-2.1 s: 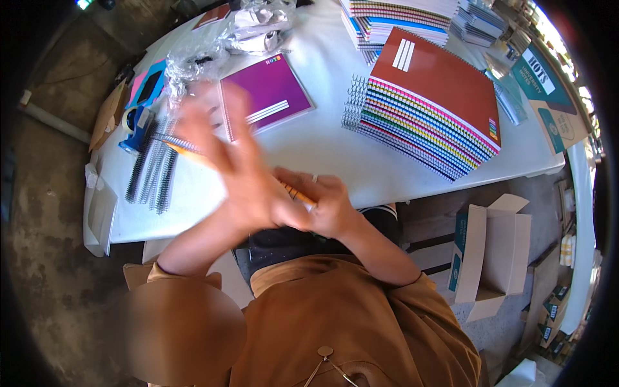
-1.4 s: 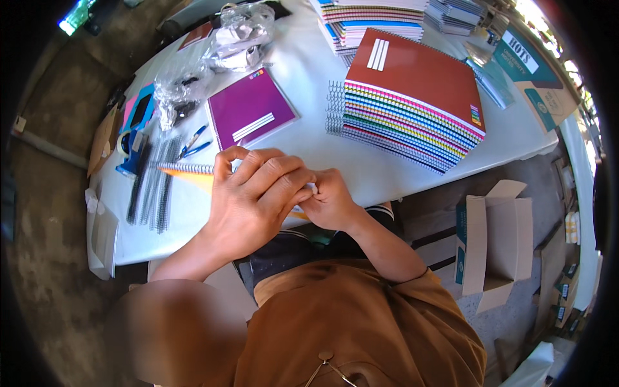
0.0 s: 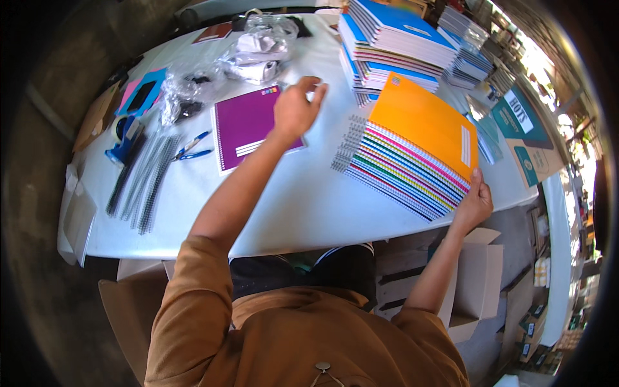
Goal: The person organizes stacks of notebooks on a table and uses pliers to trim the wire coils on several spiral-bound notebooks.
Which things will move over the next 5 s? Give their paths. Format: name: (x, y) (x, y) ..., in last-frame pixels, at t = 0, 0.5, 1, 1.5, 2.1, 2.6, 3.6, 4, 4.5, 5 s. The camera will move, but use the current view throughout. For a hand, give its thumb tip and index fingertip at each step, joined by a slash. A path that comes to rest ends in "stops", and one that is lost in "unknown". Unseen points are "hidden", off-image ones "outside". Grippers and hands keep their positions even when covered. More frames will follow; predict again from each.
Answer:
purple notebook: (248, 126) (254, 139) (275, 205) (260, 185) (282, 179) (288, 183) (264, 194) stops
black wire coil: hidden hidden hidden hidden hidden hidden (143, 165) (186, 161) (186, 168) (170, 169)
left hand: (325, 88)/(316, 81) (261, 125)/(242, 108) (251, 201)/(239, 183) (222, 192)/(211, 167) (237, 196)/(230, 182) (235, 202)/(234, 194) (146, 161)/(144, 163) (177, 181)/(182, 173) (177, 166)/(184, 188) (186, 166)/(185, 151)
right hand: (479, 172)/(477, 171) (298, 248)/(305, 221) (316, 244)/(300, 237) (336, 179)/(339, 167) (325, 188)/(335, 170) (345, 171)/(357, 155) (339, 190)/(336, 171) (341, 188)/(339, 170) (337, 192)/(334, 179) (339, 191)/(338, 180)

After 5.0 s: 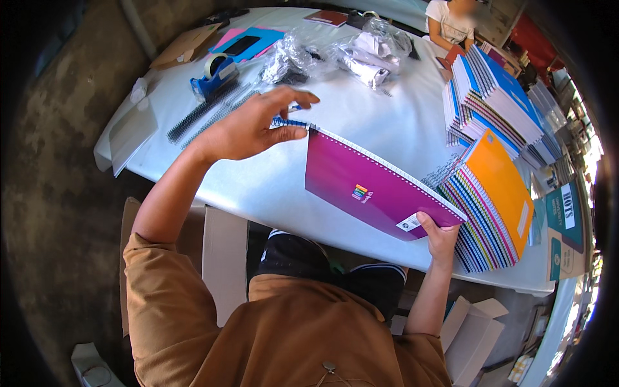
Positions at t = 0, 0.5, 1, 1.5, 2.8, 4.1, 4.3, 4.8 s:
purple notebook: (372, 186) (369, 190) (370, 192) (369, 193) (336, 203) (355, 201) (341, 209) (353, 213)
black wire coil: (286, 122) (307, 126) (310, 128) (303, 122) (272, 140) (289, 129) (288, 147) (287, 147)
left hand: (307, 127)/(309, 113) (307, 138)/(310, 123) (309, 134)/(313, 128) (299, 131)/(307, 113) (307, 170)/(271, 111) (311, 204)/(302, 144) (316, 197)/(289, 130) (319, 200)/(288, 138)
right hand: (420, 213)/(423, 203) (405, 219)/(407, 208) (406, 211)/(409, 195) (404, 214)/(406, 198) (396, 239)/(395, 220) (391, 237)/(395, 219) (386, 238)/(391, 219) (383, 244)/(387, 224)

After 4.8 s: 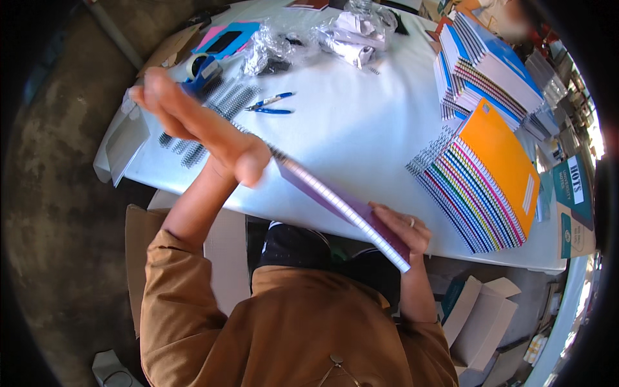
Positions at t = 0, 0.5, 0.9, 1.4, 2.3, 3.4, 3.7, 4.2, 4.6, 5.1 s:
purple notebook: (339, 203) (345, 198) (358, 196) (360, 196) (355, 198) (340, 200) (337, 200) (351, 200) (340, 205) (335, 186)
black wire coil: (263, 143) (298, 152) (311, 145) (261, 118) (286, 125) (294, 132) (285, 133) (356, 162) (322, 177) (321, 159)
left hand: (303, 192)/(260, 134) (314, 123)/(310, 105) (314, 153)/(307, 139) (346, 143)/(311, 135) (319, 214)/(314, 146) (341, 234)/(318, 153) (343, 239)/(332, 158) (377, 147)/(354, 101) (317, 205)/(294, 131) (345, 253)/(355, 160)
right hand: (373, 233)/(375, 213) (397, 225)/(394, 205) (408, 212)/(408, 200) (407, 214)/(410, 201) (391, 229)/(399, 206) (371, 232)/(381, 210) (372, 235)/(378, 213) (389, 219)/(390, 198) (373, 231)/(371, 213) (372, 227)/(377, 208)

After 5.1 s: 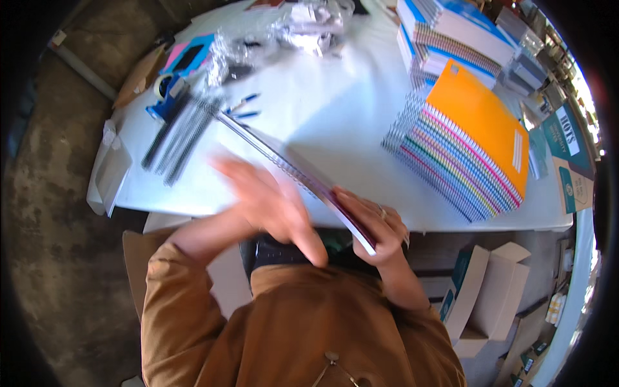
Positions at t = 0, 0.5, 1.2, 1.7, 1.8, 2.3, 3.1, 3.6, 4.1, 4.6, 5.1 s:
orange spiral notebook: (480, 120) (480, 120) (480, 120) (480, 120) (480, 120) (480, 120) (480, 120) (461, 156) (457, 166) (408, 140) (408, 140)
purple notebook: (295, 174) (313, 165) (347, 174) (314, 157) (332, 149) (501, 40) (490, 121) (478, 124) (470, 137) (440, 129) (440, 129)
stack of multicolored spiral notebooks: (457, 158) (457, 158) (457, 158) (457, 158) (457, 158) (457, 158) (457, 158) (455, 162) (447, 174) (404, 166) (404, 166)
black wire coil: (266, 151) (299, 144) (342, 147) (342, 145) (365, 135) (570, 120) (504, 92) (494, 92) (488, 96) (465, 85) (465, 85)
blue-handled pliers: (241, 107) (241, 107) (241, 107) (241, 107) (241, 107) (241, 107) (241, 107) (241, 107) (241, 107) (220, 118) (256, 127)
left hand: (317, 242)/(293, 144) (336, 264)/(341, 202) (373, 242)/(371, 162) (371, 190)/(385, 178) (377, 187)/(386, 172) (418, 47)/(400, 24) (432, 90)/(419, 84) (409, 103)/(419, 127) (403, 117)/(414, 142) (276, 108)/(257, 100) (221, 59)/(220, 58)
right hand: (343, 210)/(342, 189) (343, 208)/(343, 181) (332, 203)/(337, 173) (354, 192)/(355, 181) (356, 189)/(355, 173) (552, 144)/(554, 122) (521, 189)/(521, 190) (508, 201)/(493, 184) (501, 216)/(488, 194) (522, 271)/(535, 246) outside/(351, 384)

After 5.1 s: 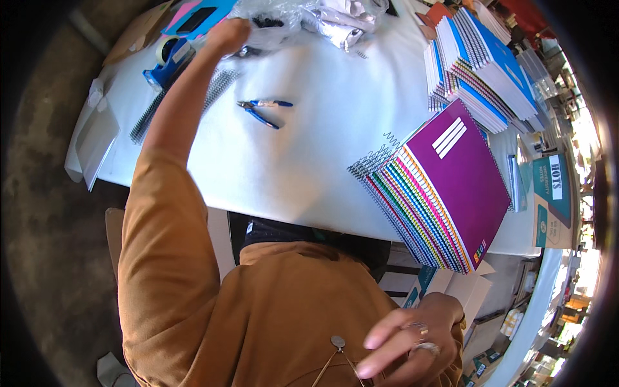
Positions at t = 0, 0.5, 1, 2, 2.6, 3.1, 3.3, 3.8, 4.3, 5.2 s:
blue-handled pliers: (263, 109) (264, 112) (261, 130) (361, 217) (361, 210) (364, 205) (362, 206) (361, 206) (363, 209) (369, 204)
clear plastic bag of wire scraps: (263, 27) (248, 54) (248, 54) hidden hidden hidden hidden hidden hidden hidden
left hand: (240, 30)/(239, 28) (257, 106)/(250, 92) (273, 151)/(260, 124) (352, 200)/(374, 216) (353, 191)/(373, 209) (357, 186)/(371, 205) stops
right hand: (393, 386)/(374, 381) (344, 364)/(323, 357) (322, 222)/(319, 203) (363, 177)/(360, 162) (355, 167)/(357, 159) (358, 163)/(359, 161) (358, 163)/(359, 161) (358, 162)/(357, 157) (359, 161)/(358, 155) (362, 159)/(359, 157)

